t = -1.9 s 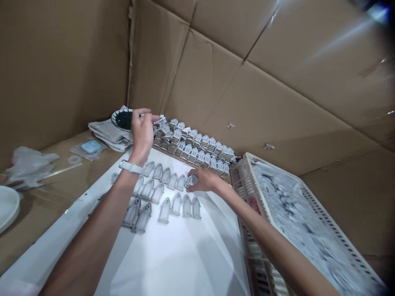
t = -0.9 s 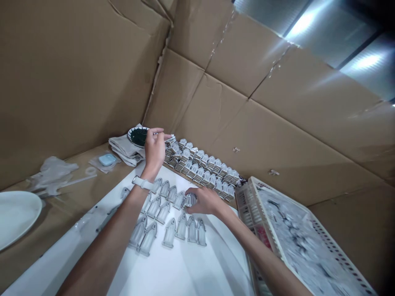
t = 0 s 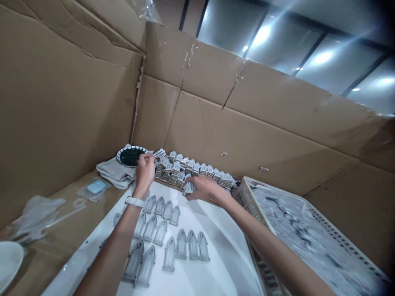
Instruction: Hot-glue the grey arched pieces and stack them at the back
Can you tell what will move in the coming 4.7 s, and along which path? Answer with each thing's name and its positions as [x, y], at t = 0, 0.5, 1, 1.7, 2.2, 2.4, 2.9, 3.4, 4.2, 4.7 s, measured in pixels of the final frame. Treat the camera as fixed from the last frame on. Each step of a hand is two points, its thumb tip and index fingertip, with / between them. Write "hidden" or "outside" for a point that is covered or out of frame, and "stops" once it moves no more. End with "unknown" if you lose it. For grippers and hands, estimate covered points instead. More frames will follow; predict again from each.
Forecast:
stack of grey arched pieces: [188, 188] [183, 173] [183, 172] [184, 171] stops
stack of grey arched pieces: [203, 247] [203, 247] [203, 247] [203, 247] [203, 247] [203, 247] [203, 247] [203, 247] [212, 247] [202, 241]
left hand: [152, 156]/[153, 155] [164, 159]/[161, 159] stops
right hand: [186, 196]/[187, 184] [182, 178]/[184, 171] [182, 177]/[182, 170] [181, 175]/[181, 168] [181, 174]/[181, 168] [181, 175]/[181, 168] [181, 175]/[182, 169] [180, 174]/[182, 168] [212, 268]/[201, 226] [205, 257]/[197, 228]

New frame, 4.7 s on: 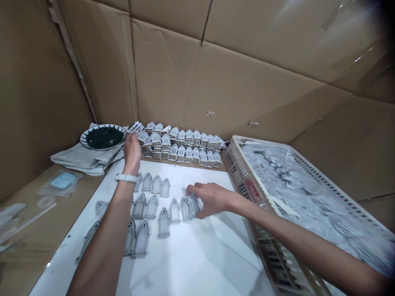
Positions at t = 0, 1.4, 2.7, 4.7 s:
stack of grey arched pieces: [194, 205] [178, 212] [146, 236] [175, 145]
left hand: [132, 133]/[138, 136] [129, 132]/[135, 135] [122, 132]/[127, 135] [140, 136]/[138, 136]
right hand: [197, 218]/[187, 196] [177, 226]/[171, 203] [136, 265]/[142, 224] [172, 150]/[172, 143]

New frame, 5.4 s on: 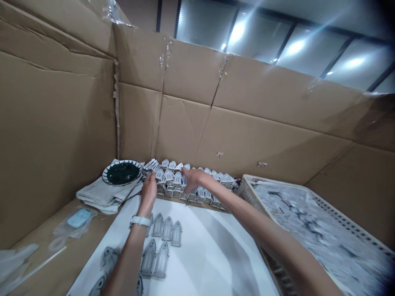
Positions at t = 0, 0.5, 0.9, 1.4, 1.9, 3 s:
stack of grey arched pieces: [177, 234] [177, 234] [180, 233] [172, 221] [169, 221] [147, 222]
right hand: [180, 188]/[182, 180] [186, 227]/[183, 202] [179, 251]/[174, 223] [171, 239]/[167, 214] [168, 238]/[164, 214] [143, 238]/[147, 213]

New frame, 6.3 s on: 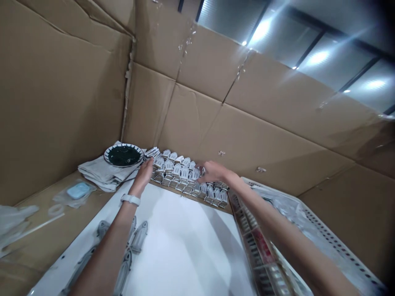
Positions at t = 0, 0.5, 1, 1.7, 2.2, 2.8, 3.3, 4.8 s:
stack of grey arched pieces: [139, 237] [139, 237] [139, 237] [139, 237] [139, 237] [160, 227] [168, 245] [184, 251]
right hand: [196, 180]/[196, 169] [195, 206]/[187, 189] [154, 251]/[146, 220] [141, 247]/[144, 215] [152, 209]/[154, 202] [156, 220]/[157, 210] [161, 251]/[162, 235] [175, 268]/[177, 235]

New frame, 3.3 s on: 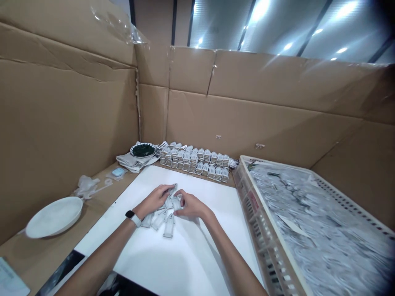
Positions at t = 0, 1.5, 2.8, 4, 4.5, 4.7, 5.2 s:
stack of grey arched pieces: [177, 202] [187, 205] [176, 189] [170, 201] [162, 201] stops
left hand: [170, 191]/[175, 186] [170, 188]/[173, 191] [163, 181]/[166, 179] [162, 181]/[166, 184] [156, 177]/[160, 178] [155, 177]/[160, 179] [157, 178]/[161, 182]
right hand: [173, 206]/[174, 198] [183, 215]/[184, 198] [177, 201]/[173, 186] [175, 209]/[166, 198] [167, 210]/[158, 198] [165, 212]/[155, 201] [168, 211]/[158, 201]

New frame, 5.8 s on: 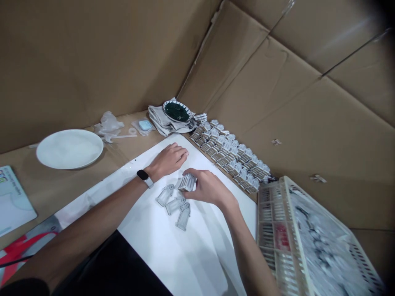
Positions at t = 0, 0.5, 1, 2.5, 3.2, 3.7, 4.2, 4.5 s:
stack of grey arched pieces: [188, 183] [178, 203] [184, 193] [189, 210] [185, 214] [247, 166] [236, 158] [236, 157]
left hand: [187, 154]/[186, 159] [190, 158]/[189, 162] [190, 157]/[189, 161] [190, 158]/[188, 162] [188, 156]/[188, 160] [190, 148]/[191, 148] [196, 116]/[195, 114] [198, 116]/[199, 116]
right hand: [185, 194]/[182, 177] [175, 211]/[182, 202] [182, 203]/[181, 186] [187, 220]/[186, 199] [182, 229]/[184, 206] [240, 171]/[246, 160] [233, 159]/[235, 154] [233, 159]/[235, 153]

